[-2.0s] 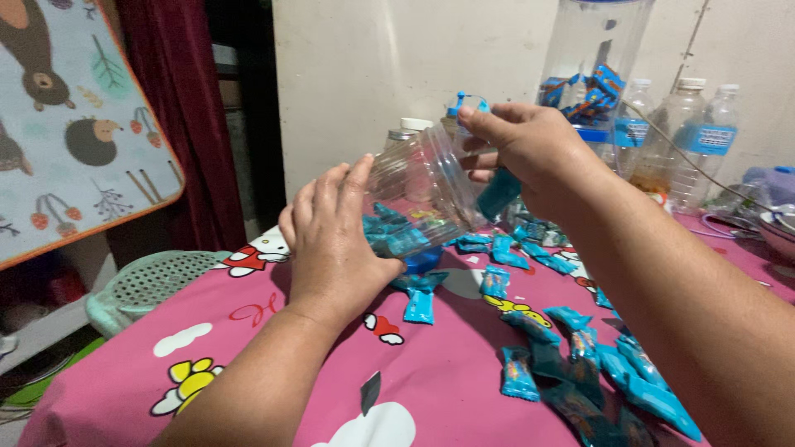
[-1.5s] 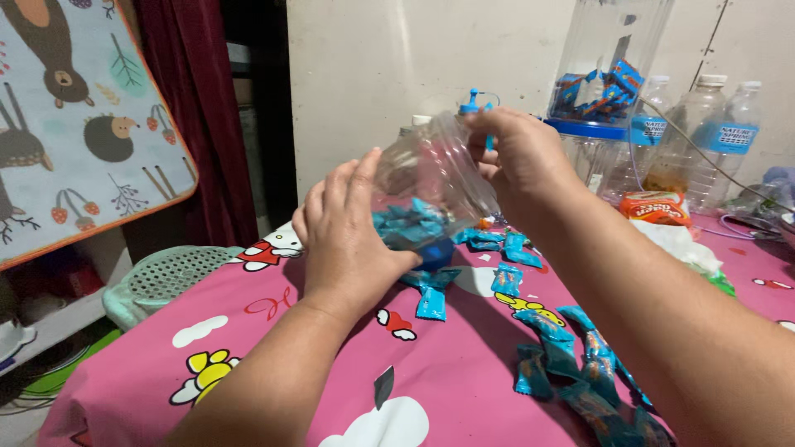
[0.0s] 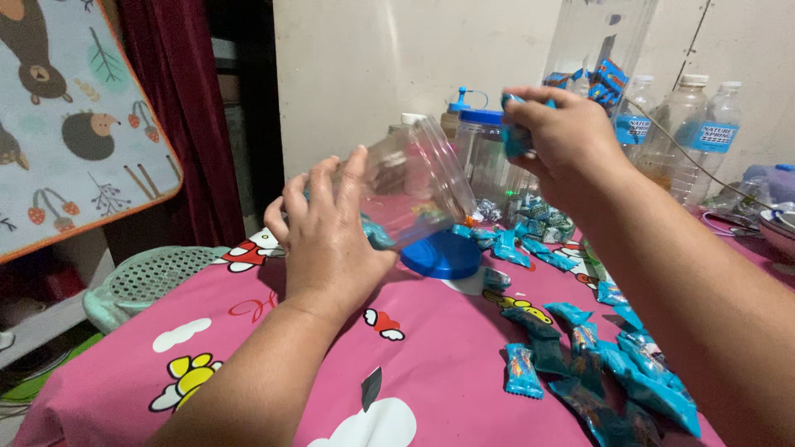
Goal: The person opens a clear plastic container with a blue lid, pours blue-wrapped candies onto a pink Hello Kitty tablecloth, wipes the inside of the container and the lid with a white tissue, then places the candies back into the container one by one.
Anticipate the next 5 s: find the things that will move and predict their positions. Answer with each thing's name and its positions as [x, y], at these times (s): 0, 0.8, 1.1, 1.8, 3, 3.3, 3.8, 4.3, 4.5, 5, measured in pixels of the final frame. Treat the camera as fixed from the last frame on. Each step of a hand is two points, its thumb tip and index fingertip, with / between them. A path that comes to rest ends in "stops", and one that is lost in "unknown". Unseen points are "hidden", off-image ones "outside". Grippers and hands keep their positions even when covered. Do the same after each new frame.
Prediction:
clear ribbed plastic container: [404, 189] [376, 168] [337, 191] [350, 191] [371, 182] [374, 181] [366, 185] [393, 172] [399, 176] [390, 170]
orange-wrapped candy: hidden [459, 218] [459, 218] hidden [530, 223] [469, 212] [422, 219] hidden hidden hidden
handful of blue-wrapped candies: hidden hidden hidden hidden [511, 277] [511, 277] [513, 279] [535, 218] [523, 130] [383, 189]
left hand: [392, 253]/[361, 150] [389, 238]/[312, 146] [377, 203]/[307, 176] [389, 225]/[288, 177] [403, 233]/[309, 159] [406, 232]/[308, 161] [399, 230]/[301, 166] [407, 248]/[331, 145] [406, 256]/[340, 141] [405, 248]/[325, 146]
right hand: [508, 110]/[504, 97] [488, 145]/[484, 148] [461, 241]/[452, 227] [470, 235]/[463, 228] [540, 208]/[530, 199] [507, 200]/[503, 186] [496, 258]/[492, 245] [514, 243]/[520, 233] [494, 127]/[500, 138] [440, 59]/[418, 94]

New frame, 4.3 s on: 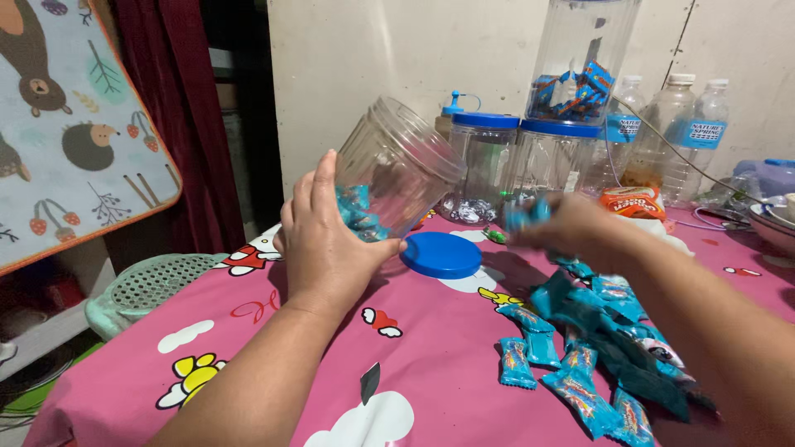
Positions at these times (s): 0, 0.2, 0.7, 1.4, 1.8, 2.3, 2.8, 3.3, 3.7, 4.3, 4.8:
clear ribbed plastic container: [388, 174] [394, 178] [383, 172] [339, 189] [339, 193] stops
orange-wrapped candy: hidden hidden hidden [420, 203] [457, 231] [474, 160] [537, 129] [571, 131] [596, 111] [596, 120] [658, 249]
handful of blue-wrapped candies: [528, 216] [512, 131] [378, 191] hidden hidden hidden hidden hidden hidden hidden hidden
left hand: [403, 248]/[327, 150] [402, 255]/[336, 146] [402, 247]/[321, 151] [381, 226]/[280, 184] [379, 226]/[278, 178] [453, 126]/[471, 167] [514, 132]/[506, 129] [554, 119]/[538, 130] [553, 101]/[540, 129] [532, 93]/[537, 111] [595, 261]/[566, 244]
right hand: [508, 240]/[514, 231] [485, 129]/[491, 139] [430, 65]/[410, 98] [421, 211]/[432, 212] [474, 211]/[486, 218] [492, 170]/[504, 158] [559, 115]/[529, 130] [572, 108]/[558, 126] [584, 94]/[573, 108] [567, 97]/[563, 112] [662, 218]/[659, 228]

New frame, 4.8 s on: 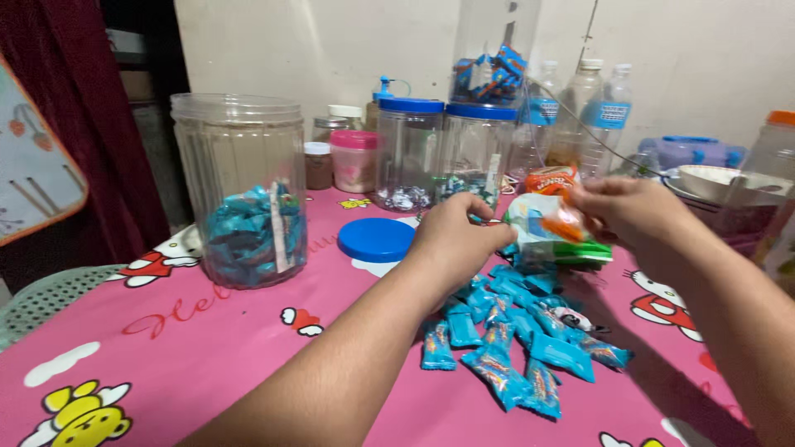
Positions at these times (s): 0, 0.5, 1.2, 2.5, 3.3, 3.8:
orange-wrapped candy: [565, 219] [738, 340] hidden hidden hidden hidden
handful of blue-wrapped candies: [503, 310] [503, 310] [495, 302] [383, 157] [269, 85] [270, 73]
left hand: [511, 235]/[487, 221] [510, 303]/[486, 247] [484, 341]/[453, 254] [368, 169]/[356, 151] [249, 74]/[235, 57] [257, 70]/[243, 64]
right hand: [572, 190]/[572, 199] [491, 283]/[496, 266] [541, 370]/[490, 284] [413, 151]/[402, 143] [306, 77]/[300, 78] [300, 47]/[298, 57]

